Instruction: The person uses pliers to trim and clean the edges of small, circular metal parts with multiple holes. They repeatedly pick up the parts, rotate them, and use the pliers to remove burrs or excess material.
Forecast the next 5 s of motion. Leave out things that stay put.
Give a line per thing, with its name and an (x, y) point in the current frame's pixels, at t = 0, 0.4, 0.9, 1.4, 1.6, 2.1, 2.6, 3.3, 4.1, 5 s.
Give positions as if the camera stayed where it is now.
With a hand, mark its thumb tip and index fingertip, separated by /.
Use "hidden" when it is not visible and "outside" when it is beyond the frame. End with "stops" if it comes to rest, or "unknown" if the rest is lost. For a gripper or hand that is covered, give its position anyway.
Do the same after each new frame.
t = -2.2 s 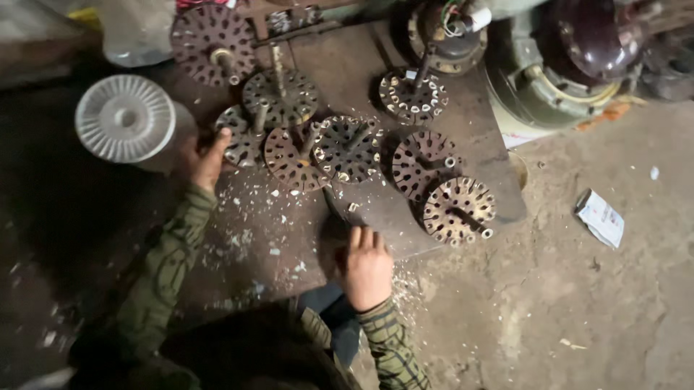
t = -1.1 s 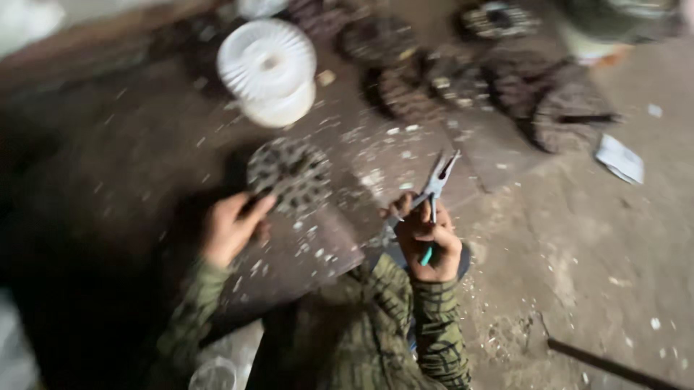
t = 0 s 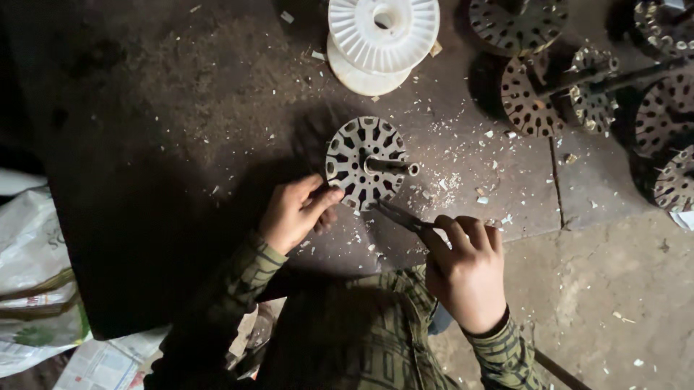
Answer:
perforated metal disc with shaft: (367, 164) (369, 163) (381, 173) (395, 164) (390, 191) (377, 188) (377, 185) (378, 183) (375, 189) (355, 190)
green-handled needle-nose pliers: (414, 224) (417, 228) (490, 227) (449, 245) (424, 247) (399, 240) (400, 226) (400, 230) (402, 239) (432, 247)
left hand: (336, 194)/(337, 199) (346, 191)/(347, 199) (365, 228)/(359, 218) (394, 178)/(397, 156) (390, 186)/(385, 164) (373, 197)/(371, 171) (372, 191)/(370, 158) (376, 187)/(369, 153) (376, 197)/(367, 132) (366, 192)/(386, 147)
right hand: (435, 256)/(422, 228) (439, 258)/(433, 234) (489, 250)/(490, 235) (445, 293)/(440, 275) (434, 305)/(418, 277) (411, 287)/(395, 267) (417, 276)/(409, 264) (420, 286)/(405, 273) (421, 292)/(399, 274) (452, 299)/(427, 278)

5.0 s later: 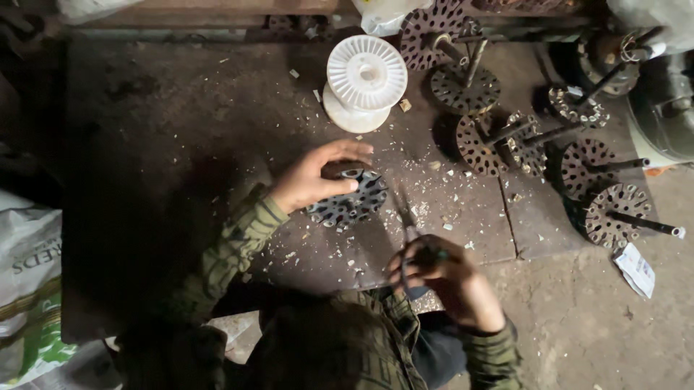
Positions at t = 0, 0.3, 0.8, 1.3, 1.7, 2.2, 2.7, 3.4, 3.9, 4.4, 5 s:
perforated metal disc with shaft: (346, 195) (342, 195) (353, 195) (353, 197) (361, 192) (358, 194) (356, 196) (360, 195) (367, 199) (352, 186) (364, 192)
green-handled needle-nose pliers: (410, 230) (389, 224) (389, 223) (390, 225) (399, 221) (393, 218) (385, 221) (398, 216) hidden hidden (413, 255)
left hand: (354, 189)/(370, 152) (357, 189)/(367, 143) (363, 187)/(362, 145) (362, 190)/(362, 125) (368, 182)/(370, 138) (364, 184)/(367, 145) (364, 183)/(366, 144) (365, 181)/(369, 146) (364, 191)/(371, 167) (350, 178)/(354, 155) (369, 179)/(366, 159)
right hand: (429, 269)/(408, 254) (404, 263)/(388, 249) (403, 262)/(388, 247) (403, 267)/(388, 245) (402, 262)/(393, 244) (398, 258)/(389, 239) (384, 260)/(386, 239) (407, 247)/(402, 235) (416, 234)/(425, 220) (401, 262)/(399, 235) (412, 248)/(400, 248)

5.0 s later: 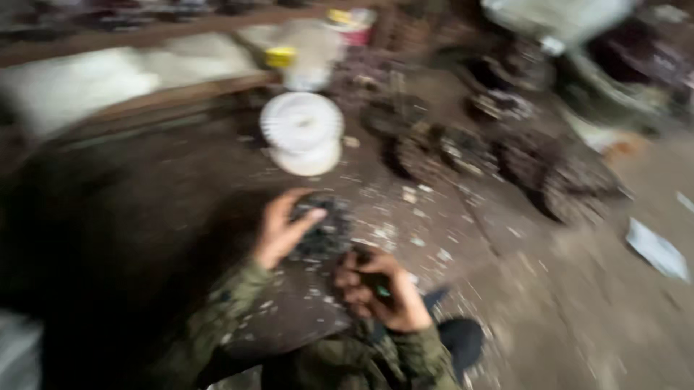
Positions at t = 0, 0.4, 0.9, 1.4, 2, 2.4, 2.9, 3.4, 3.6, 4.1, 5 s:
green-handled needle-nose pliers: (369, 273) (337, 237) (336, 238) (354, 229) (347, 212) (348, 214) (351, 209) (355, 218) (351, 214) (350, 210) (342, 230)
right hand: (366, 267)/(356, 269) (354, 257)/(345, 260) (330, 271)/(330, 261) (370, 258)/(358, 237) (380, 231)/(373, 221) (373, 243)/(362, 224) (376, 238)/(362, 218) (388, 251)/(384, 232) (376, 243)/(354, 217) (378, 234)/(363, 216) (364, 251)/(354, 245)

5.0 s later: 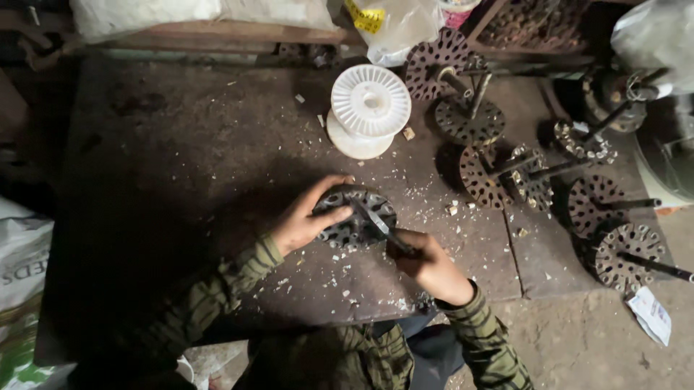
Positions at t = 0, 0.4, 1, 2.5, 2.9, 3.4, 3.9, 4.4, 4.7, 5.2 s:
perforated metal disc with shaft: (355, 217) (370, 211) (367, 211) (384, 231) (385, 236) (383, 235) (383, 235) (385, 234) (383, 233) (387, 242)
green-handled needle-nose pliers: (385, 230) (460, 217) (395, 232) (416, 284) (411, 290) (410, 294) (410, 293) (415, 292) (414, 290) (421, 293)
left hand: (350, 210)/(352, 180) (372, 207)/(380, 179) (369, 205)/(372, 181) (394, 241)/(394, 221) (401, 243)/(391, 229) (397, 241)/(392, 227) (395, 243)/(391, 229) (396, 242)/(393, 229) (394, 242)/(390, 228) (396, 254)/(396, 237)
right hand: (403, 258)/(394, 249) (437, 265)/(444, 255) (398, 272)/(395, 259) (413, 318)/(407, 303) (408, 328)/(400, 313) (407, 334)/(399, 326) (413, 334)/(405, 324) (419, 335)/(410, 323) (420, 331)/(411, 321) (437, 340)/(428, 338)

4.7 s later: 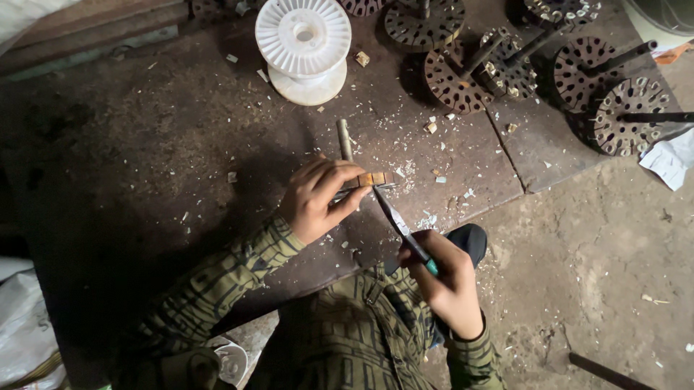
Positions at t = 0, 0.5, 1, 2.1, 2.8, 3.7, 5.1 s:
perforated metal disc with shaft: (352, 182) (360, 190) (358, 177) (348, 183) (346, 188) (347, 185) (336, 195)
green-handled needle-nose pliers: (402, 229) (411, 230) (390, 233) (387, 231) (390, 231) (390, 227) (366, 251)
left hand: (366, 188)/(359, 174) (373, 200)/(368, 182) (371, 176)/(369, 157) (364, 194)/(368, 170) (366, 198)/(371, 174) (364, 192)/(372, 165) (340, 208)/(349, 179)
right hand: (418, 267)/(407, 260) (438, 271)/(429, 271) (398, 287)/(396, 277) (397, 278)/(381, 265) (391, 274)/(381, 268) (394, 274)/(388, 266) (377, 300)/(359, 294)

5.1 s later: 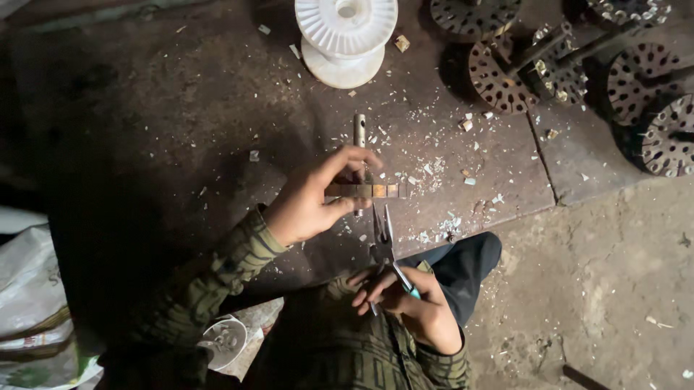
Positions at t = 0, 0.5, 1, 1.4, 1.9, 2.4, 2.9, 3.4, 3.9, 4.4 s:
perforated metal disc with shaft: (362, 191) (362, 191) (359, 187) (354, 185) (349, 180) (337, 170) (338, 174) (342, 167) (342, 167) (347, 177)
green-handled needle-nose pliers: (385, 251) (383, 241) (390, 233) (384, 235) (385, 235) (383, 242) (376, 239) (373, 228) (373, 220) (378, 222)
left hand: (364, 205)/(378, 176) (364, 204)/(375, 180) (365, 202)/(369, 172) (360, 197)/(365, 173) (357, 192)/(363, 160) (344, 169)/(333, 146) (349, 182)/(353, 155) (352, 177)/(342, 155) (346, 182)/(344, 150) (354, 191)/(350, 159)
right hand: (391, 304)/(374, 295) (399, 298)/(385, 296) (400, 289)/(389, 289) (393, 292)/(375, 286) (391, 288)/(374, 282) (389, 293)/(371, 280) (384, 290)/(366, 281) (382, 286)/(366, 281) (386, 276)/(370, 266) (395, 276)/(390, 270)

